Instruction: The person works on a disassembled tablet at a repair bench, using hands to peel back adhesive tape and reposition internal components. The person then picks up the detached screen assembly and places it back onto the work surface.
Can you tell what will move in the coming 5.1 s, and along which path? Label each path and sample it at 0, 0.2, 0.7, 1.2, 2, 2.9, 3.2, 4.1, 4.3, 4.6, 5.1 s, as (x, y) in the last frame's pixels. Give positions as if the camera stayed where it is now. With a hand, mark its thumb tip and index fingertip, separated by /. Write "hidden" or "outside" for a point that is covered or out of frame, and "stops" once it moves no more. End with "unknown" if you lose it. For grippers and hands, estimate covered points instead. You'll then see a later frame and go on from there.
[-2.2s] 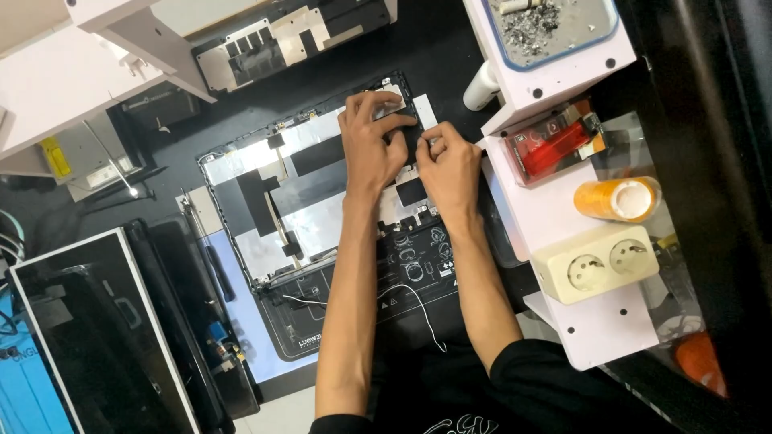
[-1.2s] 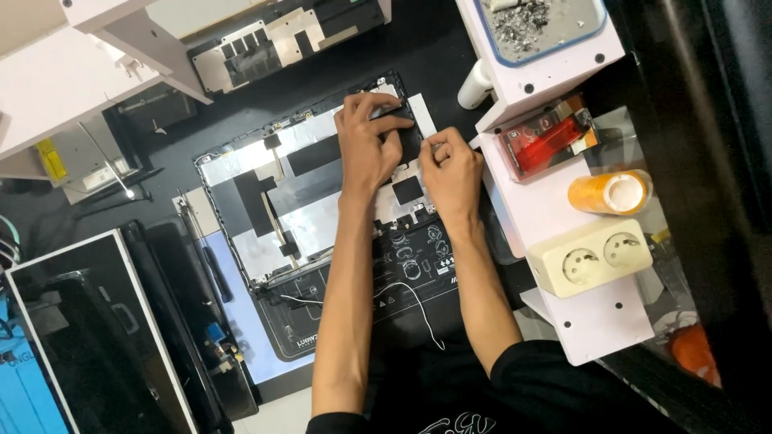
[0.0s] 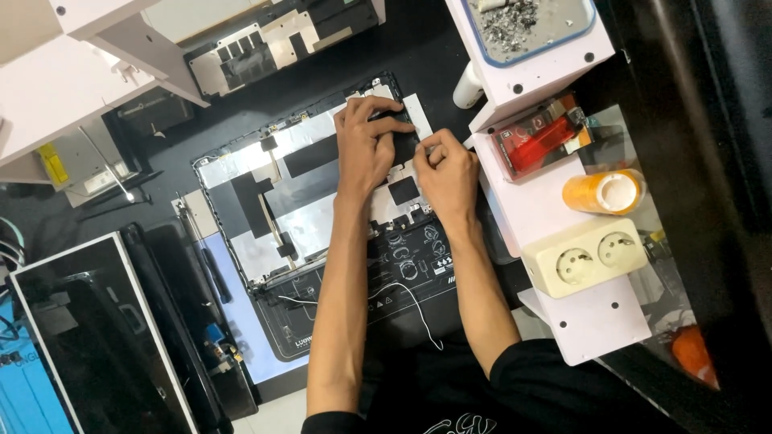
left hand: (384, 136)/(410, 127) (383, 136)/(409, 126) (383, 126)/(398, 119) (382, 147)/(402, 133) (397, 170)/(419, 155) (399, 167)/(418, 158) (399, 167)/(420, 157) (403, 170)/(424, 160) (403, 170)/(425, 160) (405, 175)/(422, 169) (407, 175)/(423, 169)
right hand: (417, 148)/(424, 152) (420, 146)/(427, 152) (427, 165)/(431, 163) (427, 171)/(427, 162) (428, 172)/(430, 163) (435, 177)/(437, 171) (437, 174)/(441, 170) (432, 179)/(436, 180) (429, 184)/(431, 182) (430, 184)/(434, 185) (441, 192)/(443, 189)

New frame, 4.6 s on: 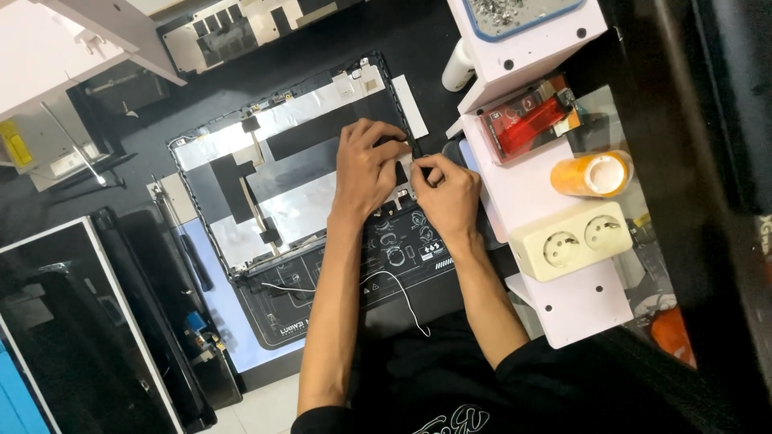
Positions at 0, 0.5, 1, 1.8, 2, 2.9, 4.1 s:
left hand: (389, 157)/(406, 151) (390, 157)/(408, 151) (388, 154)/(408, 150) (391, 151)/(406, 148) (384, 147)/(402, 144) (396, 176)/(412, 149) (403, 190)/(424, 178)
right hand: (414, 166)/(419, 167) (426, 175)/(428, 171) (429, 175)/(430, 171) (425, 179)/(433, 183) (427, 178)/(435, 184) (433, 186)/(435, 179) (432, 196)/(437, 194)

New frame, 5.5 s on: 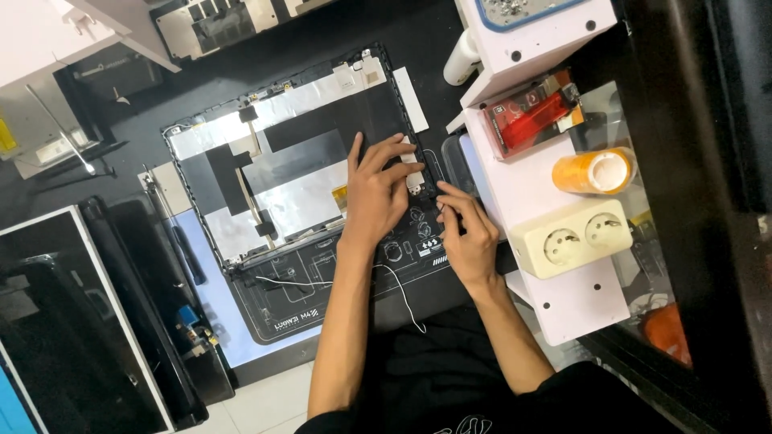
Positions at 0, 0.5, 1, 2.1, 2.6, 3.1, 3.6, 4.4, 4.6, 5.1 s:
left hand: (401, 177)/(421, 169) (404, 178)/(423, 169) (398, 192)/(424, 182) (402, 195)/(427, 185) (408, 199)/(427, 186) (418, 195)/(426, 185) (430, 195)/(424, 192) (434, 200)/(424, 186) (417, 184)/(410, 182) (416, 190)/(414, 184)
right hand: (445, 207)/(440, 198) (444, 202)/(442, 194) (445, 203)/(441, 194) (447, 204)/(441, 197) (440, 196)/(438, 188) (438, 187)/(439, 181) (432, 195)/(439, 179) (449, 200)/(443, 168) (454, 200)/(446, 169) (461, 199)/(450, 162)

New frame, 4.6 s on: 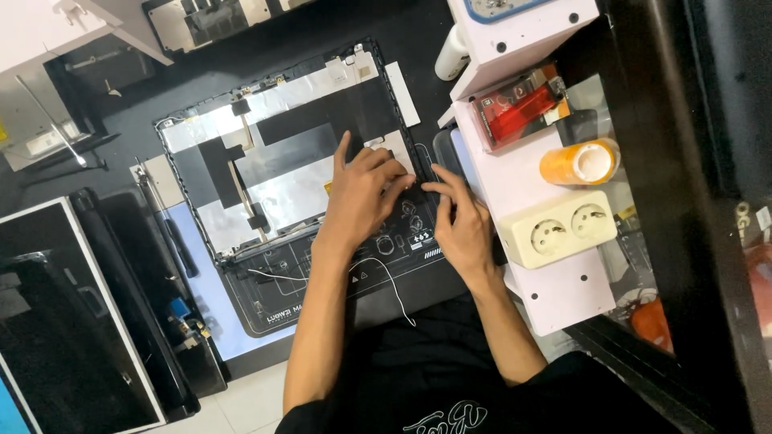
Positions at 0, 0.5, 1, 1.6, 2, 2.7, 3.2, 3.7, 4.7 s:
left hand: (410, 179)/(402, 177) (409, 186)/(406, 180) (408, 185)/(408, 179) (411, 180)/(413, 175) (417, 171)/(415, 170) (409, 176)/(410, 175) (415, 177)/(411, 172) (406, 186)/(407, 183) (395, 195)/(396, 189)
right hand: (446, 197)/(439, 165) (453, 196)/(442, 158) (454, 196)/(447, 159) (455, 196)/(452, 156) (453, 199)/(448, 154) (449, 211)/(438, 153) (449, 209)/(439, 148) (449, 208)/(435, 162) (439, 209)/(419, 185)

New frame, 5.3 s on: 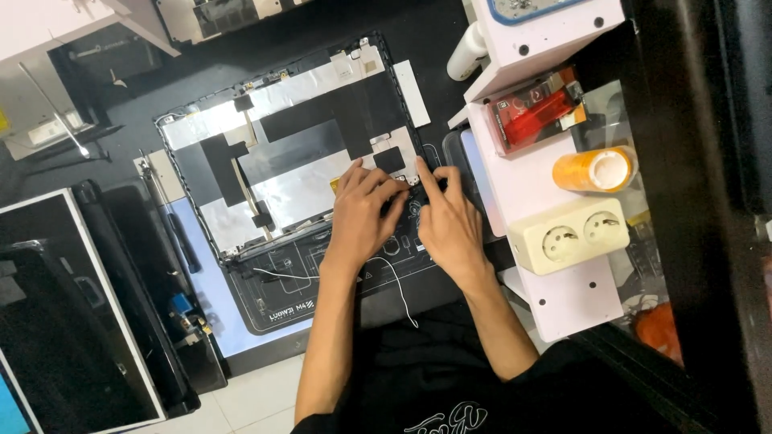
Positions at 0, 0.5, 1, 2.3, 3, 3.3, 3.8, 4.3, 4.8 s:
left hand: (404, 196)/(405, 189) (400, 191)/(404, 182) (397, 194)/(402, 187) (397, 196)/(402, 189) (401, 198)/(404, 193) (407, 207)/(411, 200) (393, 235)/(394, 228) (382, 260)/(385, 250) (333, 289)/(330, 281)
right hand: (431, 207)/(421, 160) (437, 197)/(422, 158) (434, 193)/(419, 175) (434, 197)/(422, 184) (434, 197)/(425, 181) (434, 199)/(423, 182) (430, 204)/(421, 185) (419, 207)/(419, 190) (413, 211)/(412, 197)

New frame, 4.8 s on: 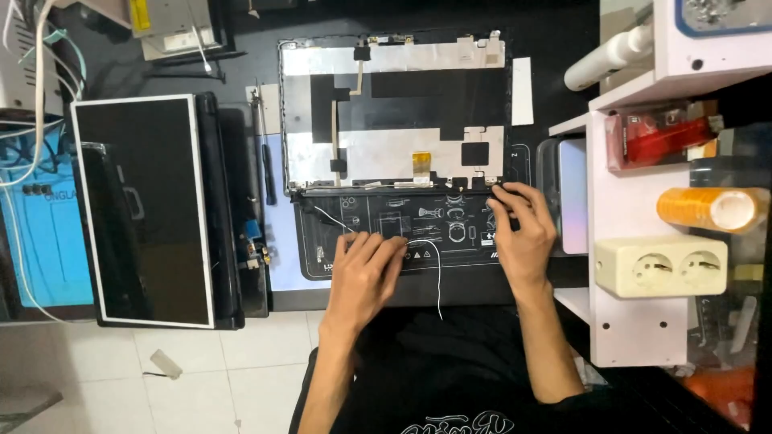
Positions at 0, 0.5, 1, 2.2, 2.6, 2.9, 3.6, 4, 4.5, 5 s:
black display back cover with silver foil: (396, 116) (396, 116) (396, 116) (394, 95) (393, 91) (394, 94) (392, 87) (388, 90) (392, 97) (392, 97)
left hand: (401, 250)/(401, 242) (385, 299)/(373, 302) (353, 244)/(339, 225) (316, 164)/(296, 145) (311, 157)/(296, 143) (313, 157)/(301, 147) (315, 157)/(302, 140) (359, 175)/(358, 160) (302, 197)/(293, 177) (296, 205)/(297, 186)
right hand: (492, 201)/(496, 187) (492, 201)/(494, 188) (485, 200)/(496, 185) (483, 131)/(509, 96) (486, 120)/(511, 89) (489, 120)/(508, 95) (485, 132)/(489, 111) (438, 159)/(438, 151) (371, 198)/(362, 166) (367, 201)/(356, 168)

